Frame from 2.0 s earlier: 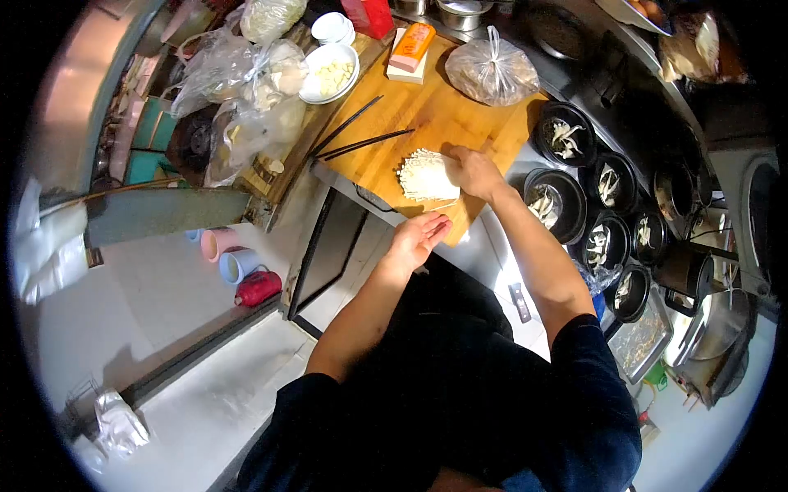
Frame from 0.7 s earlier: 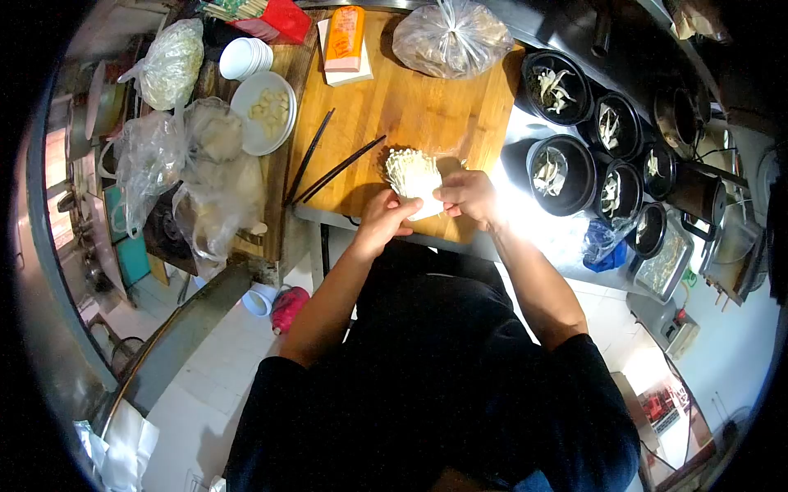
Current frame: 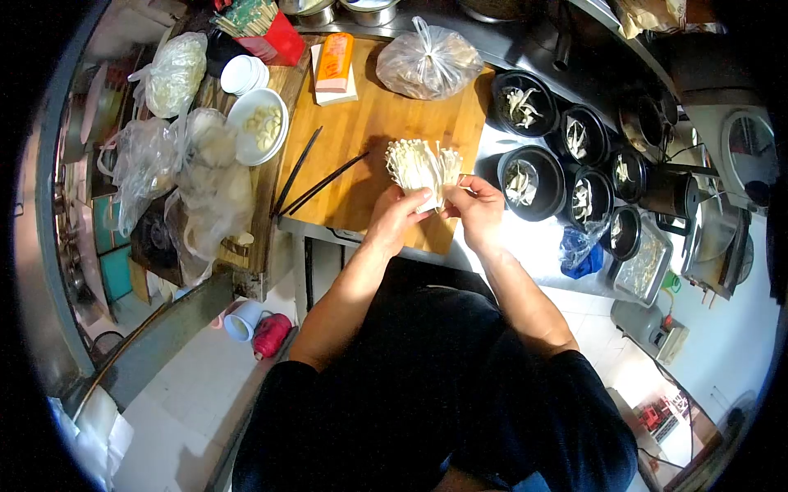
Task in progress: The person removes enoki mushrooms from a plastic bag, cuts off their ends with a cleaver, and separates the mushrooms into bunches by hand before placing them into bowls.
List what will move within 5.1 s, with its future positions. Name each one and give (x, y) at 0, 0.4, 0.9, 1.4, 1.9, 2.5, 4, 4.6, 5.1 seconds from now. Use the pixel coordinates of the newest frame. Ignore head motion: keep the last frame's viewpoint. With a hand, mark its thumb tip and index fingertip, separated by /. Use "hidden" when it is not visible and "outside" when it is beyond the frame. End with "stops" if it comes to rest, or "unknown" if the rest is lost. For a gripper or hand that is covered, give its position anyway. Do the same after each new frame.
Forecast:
large enoki mushroom cluster: (415, 172) (416, 168) (390, 176) (411, 162) (411, 162) (411, 162) (411, 162) (411, 162) (391, 177)
small enoki mushroom bunch: hidden (482, 171) (491, 160) (508, 137) (533, 103) (529, 103) (563, 108) (516, 102) (516, 102)
left hand: (426, 190)/(429, 181) (423, 186)/(427, 178) (393, 202)/(368, 190) (509, 160)/(506, 158) (543, 126)/(542, 124) (541, 120)/(540, 117) (514, 100)/(512, 102) (449, 116)/(444, 107) (368, 198)/(355, 193)
right hand: (447, 186)/(448, 189) (482, 182)/(486, 183) (496, 170)/(500, 174) (519, 152)/(517, 150) (554, 126)/(554, 120) (544, 123)/(552, 108) (571, 125)/(573, 112) (560, 114)/(557, 106) (434, 207)/(428, 202)

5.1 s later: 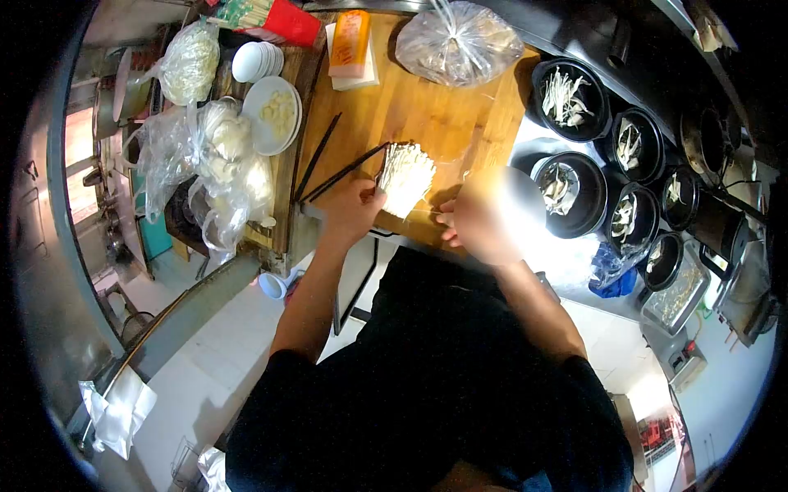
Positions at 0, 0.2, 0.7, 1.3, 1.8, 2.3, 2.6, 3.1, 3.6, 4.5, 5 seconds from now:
medium enoki mushroom bunch: hidden hidden hidden hidden hidden (462, 190) (483, 206) (535, 211) (603, 211) (617, 199) (613, 189)
left hand: (382, 197)/(370, 189) (394, 203)/(380, 193) (390, 198)/(385, 191) (389, 201)/(384, 198) (395, 199)/(381, 195) (400, 202)/(382, 196) (397, 204)/(379, 195) (495, 243)/(496, 245) (566, 227)/(565, 220) (589, 212)/(588, 210) (591, 208)/(588, 204)
right hand: (449, 215)/(446, 207) (416, 218)/(420, 211) (401, 206)/(406, 202) (396, 200)/(403, 205) (404, 201)/(413, 203) (443, 211)/(445, 210) (466, 232)/(469, 226) (507, 258)/(510, 228) (577, 231)/(578, 218) (600, 221)/(606, 198) (599, 213)/(609, 192)

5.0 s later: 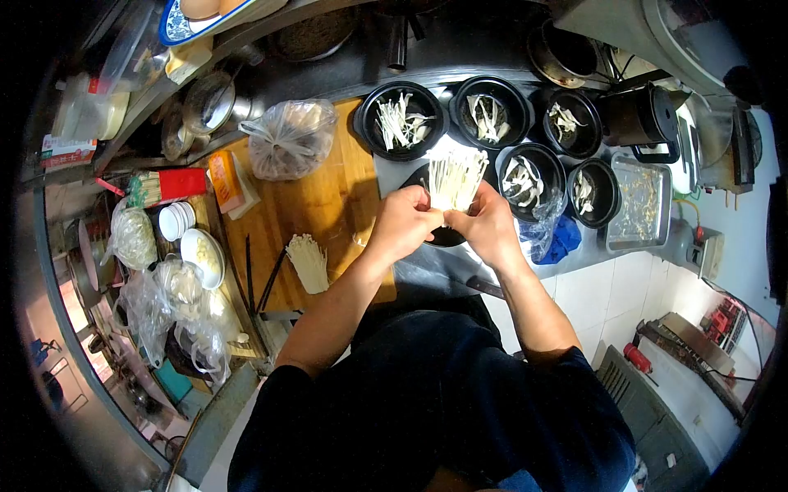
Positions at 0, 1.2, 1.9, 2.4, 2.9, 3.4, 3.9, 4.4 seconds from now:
medium enoki mushroom bunch: (454, 181) (556, 158) (509, 135) (527, 132) (578, 132) (603, 146) (555, 133) (533, 135)
left hand: (443, 211)/(441, 209) (398, 137)/(397, 140) (486, 177)/(485, 168) (499, 162)/(497, 163) (491, 142)/(491, 145) (494, 128)/(488, 131) (525, 154)/(520, 152) (513, 162)/(510, 164)
right hand: (448, 213)/(450, 187) (533, 181)/(534, 163) (488, 165)/(491, 150) (510, 158)/(510, 145) (561, 156)/(556, 140) (589, 162)/(586, 147) (542, 155)/(541, 142) (525, 161)/(525, 146)

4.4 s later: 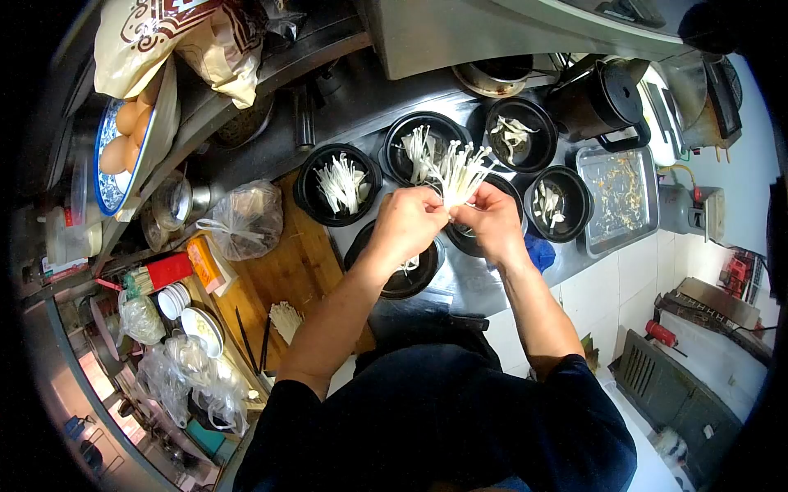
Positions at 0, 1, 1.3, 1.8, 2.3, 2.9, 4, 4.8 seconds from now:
medium enoki mushroom bunch: (459, 175) (507, 165) (521, 167) (490, 172) (469, 181) (466, 184) (460, 185) (508, 171)
left hand: (443, 209)/(441, 211) (404, 186)/(403, 190) (426, 177)/(423, 181) (452, 205)/(450, 199) (449, 213)/(446, 211) (456, 217)/(452, 221) (455, 214)/(448, 217) (427, 190)/(426, 194)
right hand: (452, 208)/(451, 191) (497, 192)/(495, 174) (509, 190)/(509, 173) (478, 199)/(478, 184) (458, 212)/(456, 195) (462, 215)/(459, 194) (458, 212)/(455, 198) (489, 187)/(491, 176)

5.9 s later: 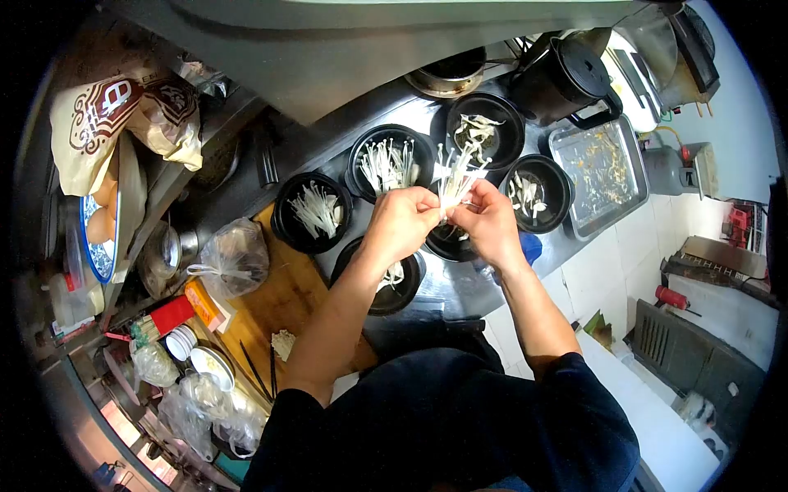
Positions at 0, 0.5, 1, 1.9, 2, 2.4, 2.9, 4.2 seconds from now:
medium enoki mushroom bunch: (456, 180) (466, 183) (472, 179) (434, 162) (439, 164) (461, 159) (463, 168) (525, 169)
left hand: (440, 213)/(436, 211) (452, 214)/(450, 213) (450, 205)/(451, 207) (436, 187)/(440, 191) (441, 186)/(445, 190) (461, 190)/(462, 194) (465, 196)/(463, 197) (446, 183)/(448, 188)
right hand: (449, 210)/(450, 184) (460, 211)/(461, 181) (473, 209)/(469, 184) (493, 150)/(493, 136) (504, 146)/(505, 133) (474, 190)/(473, 169) (470, 196)/(477, 169) (524, 184)/(524, 165)

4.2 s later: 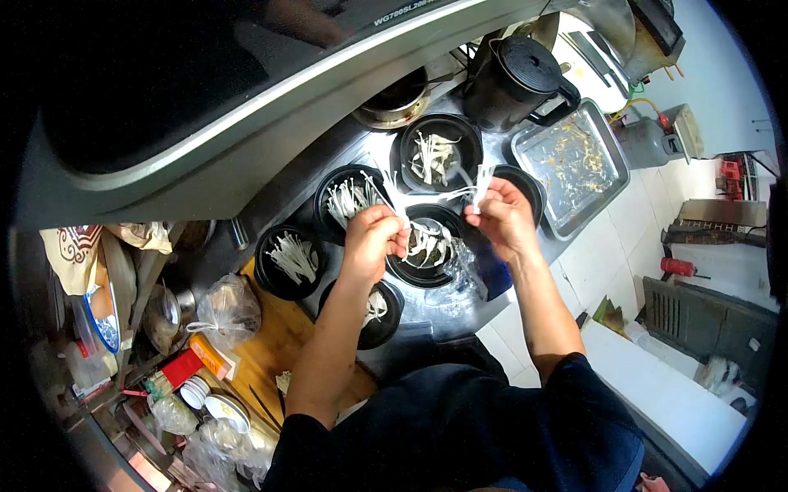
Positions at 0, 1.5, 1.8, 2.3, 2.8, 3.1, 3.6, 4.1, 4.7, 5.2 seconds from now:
large enoki mushroom cluster: (284, 383) (284, 383) (284, 383) (284, 383) (284, 383) (284, 383) (284, 383) (293, 393) (286, 404) (290, 407)
medium enoki mushroom bunch: (481, 187) (364, 210) hidden hidden hidden hidden hidden hidden hidden hidden
left hand: (400, 220)/(402, 224) (376, 374)/(375, 366) (374, 380)/(371, 373) (353, 407)/(355, 401) (342, 430)/(343, 425) (345, 435)/(344, 430) (297, 411)/(295, 409) (299, 410)/(300, 405) (291, 423)/(291, 407) (296, 428)/(290, 407)
right hand: (482, 203)/(481, 183) (375, 230)/(375, 205) (393, 223)/(396, 209) (376, 313)/(366, 311) (361, 215)/(361, 208) (357, 214)/(354, 207) (313, 407)/(315, 401) (308, 410)/(308, 401) (291, 413)/(294, 409) (300, 423)/(298, 415)

